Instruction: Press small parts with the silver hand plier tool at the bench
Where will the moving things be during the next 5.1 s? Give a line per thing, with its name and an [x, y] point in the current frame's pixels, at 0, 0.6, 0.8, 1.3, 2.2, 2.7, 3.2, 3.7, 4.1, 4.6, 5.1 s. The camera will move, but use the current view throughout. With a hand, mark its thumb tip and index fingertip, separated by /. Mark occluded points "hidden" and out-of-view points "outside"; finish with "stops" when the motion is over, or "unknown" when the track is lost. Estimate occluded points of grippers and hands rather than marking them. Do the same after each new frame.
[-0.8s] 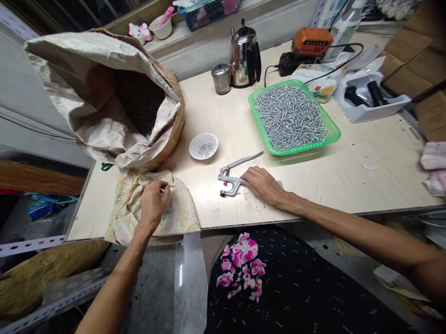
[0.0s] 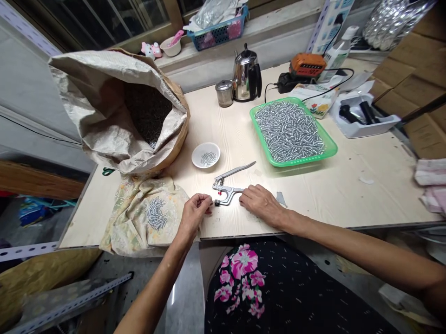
silver hand press pliers: [229, 191] [227, 190] [228, 191] [229, 193] [230, 199] [229, 198] [229, 198] [234, 192] [243, 190] [244, 194] [229, 206]
small metal pin: [213, 201] [213, 199] [214, 192] [218, 199] [222, 207] [221, 209] [221, 209] hidden hidden hidden hidden
left hand: [214, 198]/[211, 200] [214, 194]/[212, 194] [216, 193]/[215, 191] [219, 197]/[216, 201] [226, 206]/[221, 209] [227, 207]/[221, 210] [228, 207]/[221, 210] [234, 200]/[231, 185] [244, 199]/[242, 180] [246, 198]/[241, 198] [212, 206]/[209, 195]
right hand: [242, 199]/[244, 203] [222, 169]/[219, 168] [238, 193]/[238, 188] [245, 190]/[245, 196] [243, 194]/[245, 199] [242, 202]/[233, 175] [242, 199]/[232, 175] [242, 197]/[240, 186] [253, 201]/[249, 184] [250, 195]/[253, 197] [248, 207]/[241, 194]

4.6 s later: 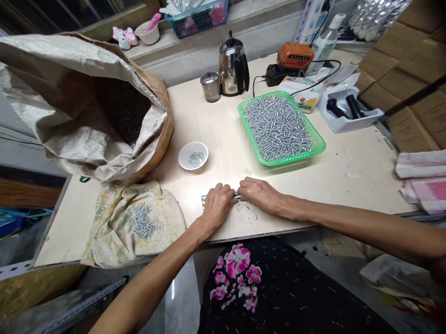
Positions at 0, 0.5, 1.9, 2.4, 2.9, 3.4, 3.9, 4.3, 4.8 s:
silver hand press pliers: [235, 196] [220, 210] [225, 199] [226, 188] [226, 188] [228, 192] stops
small metal pin: hidden hidden [192, 211] [197, 211] [191, 215] [210, 208] [219, 203] stops
left hand: [237, 200]/[232, 200] [201, 212]/[198, 200] [190, 208]/[190, 211] [198, 211]/[195, 208] [193, 214]/[190, 211] [212, 206]/[207, 204] [219, 201]/[218, 204] [221, 203]/[220, 206] [224, 205]/[220, 209]
right hand: [241, 196]/[244, 199] [239, 210]/[232, 196] [235, 199]/[235, 197] [217, 211]/[217, 211] [203, 197]/[204, 199] [236, 187]/[236, 186] [245, 191]/[246, 195] stops

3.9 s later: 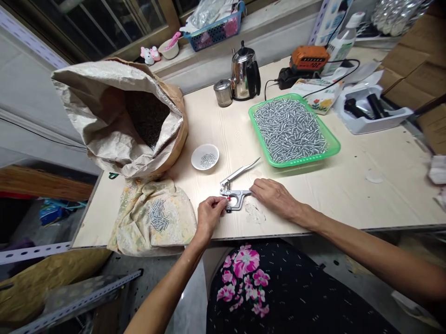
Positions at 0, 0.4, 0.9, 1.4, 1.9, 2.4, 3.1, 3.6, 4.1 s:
silver hand press pliers: [238, 193] [237, 193] [237, 195] [236, 195] [236, 194] [235, 195] [245, 188] [245, 193] [247, 193]
left hand: [228, 199]/[227, 202] [230, 201]/[229, 204] [232, 203]/[229, 207] [232, 203]/[228, 208] [234, 203]/[229, 208] [222, 199]/[221, 209] [243, 196]/[242, 178] [243, 193]/[243, 192] unknown
right hand: [254, 191]/[255, 195] [256, 191]/[256, 197] [255, 191]/[255, 196] [253, 191]/[254, 195] [251, 198]/[243, 172] [251, 196]/[249, 180] [251, 200]/[248, 180] [250, 197]/[255, 191] [251, 196]/[253, 187]

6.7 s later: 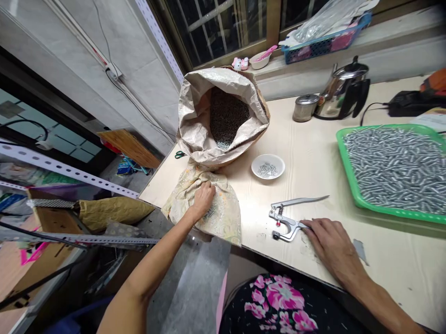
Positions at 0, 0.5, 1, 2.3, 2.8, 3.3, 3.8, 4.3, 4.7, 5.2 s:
silver hand press pliers: [289, 223] [289, 222] [287, 221] [291, 221] [289, 221] [289, 222] [287, 224] [288, 224] [289, 224] [303, 224]
small metal pin: hidden hidden [219, 198] [277, 226] [278, 228] [278, 228] [278, 232] [278, 233] [278, 233] hidden
left hand: [212, 191]/[214, 194] [215, 195]/[217, 196] [224, 198]/[223, 200] [282, 226]/[275, 227] [280, 228]/[276, 230] [279, 229]/[277, 231] [278, 232]/[277, 235] [281, 233]/[277, 237] [280, 233]/[276, 237] [303, 235]/[310, 212]
right hand: [305, 230]/[302, 222] [307, 226]/[300, 225] [306, 226]/[300, 225] [312, 227]/[303, 224] [309, 228]/[302, 226] [311, 230]/[302, 225] [305, 229]/[300, 227] [304, 234]/[299, 200] [302, 232]/[299, 206] [305, 237]/[303, 208]

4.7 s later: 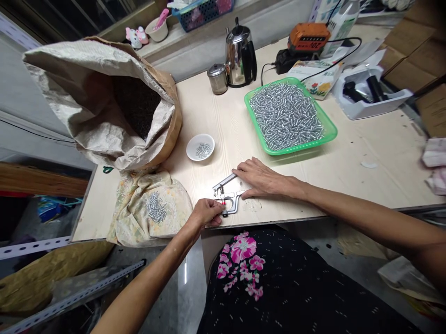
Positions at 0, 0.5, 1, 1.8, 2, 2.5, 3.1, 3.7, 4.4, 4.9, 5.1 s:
silver hand press pliers: [231, 195] [240, 190] [245, 188] [235, 195] [230, 201] [232, 197] [237, 194] stops
left hand: [225, 206]/[223, 211] [241, 199]/[241, 178] [248, 196]/[246, 181] [235, 195]/[228, 175] [221, 207]/[215, 213] [213, 211]/[213, 216] [163, 181]/[166, 183] [157, 203]/[161, 200] [156, 204]/[161, 206] stops
right hand: [241, 197]/[233, 177] [244, 199]/[236, 177] [255, 194]/[255, 183] [251, 201]/[241, 175] [246, 201]/[244, 196] [248, 191]/[244, 194] [250, 192]/[247, 191] [235, 182]/[223, 176] [206, 168]/[202, 168] [201, 165]/[194, 161] [202, 167]/[200, 167]

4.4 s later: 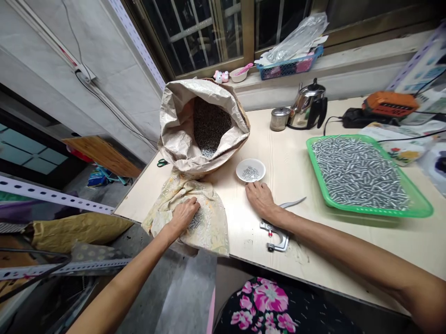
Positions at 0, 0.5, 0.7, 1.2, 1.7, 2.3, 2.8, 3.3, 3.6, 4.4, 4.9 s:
small metal pin: hidden hidden hidden [221, 201] [227, 205] [219, 203] [220, 202] [233, 204] [255, 226] [270, 235] [270, 236]
left hand: [195, 208]/[196, 211] [199, 207]/[198, 211] [198, 210]/[199, 214] [223, 197]/[219, 200] [228, 202]/[224, 206] [220, 200]/[219, 203] [221, 200]/[220, 204] [235, 206]/[233, 203] [258, 225]/[253, 223] [275, 237]/[269, 238] [276, 236]/[269, 238]
right hand: [251, 192]/[246, 190] [247, 188]/[240, 181] [247, 190]/[244, 188] [264, 178]/[263, 177] [251, 183]/[250, 184] [227, 190]/[224, 192] [235, 174]/[232, 177] [249, 179]/[248, 182] [273, 207]/[271, 203] [299, 234]/[294, 238] [297, 232]/[291, 235]

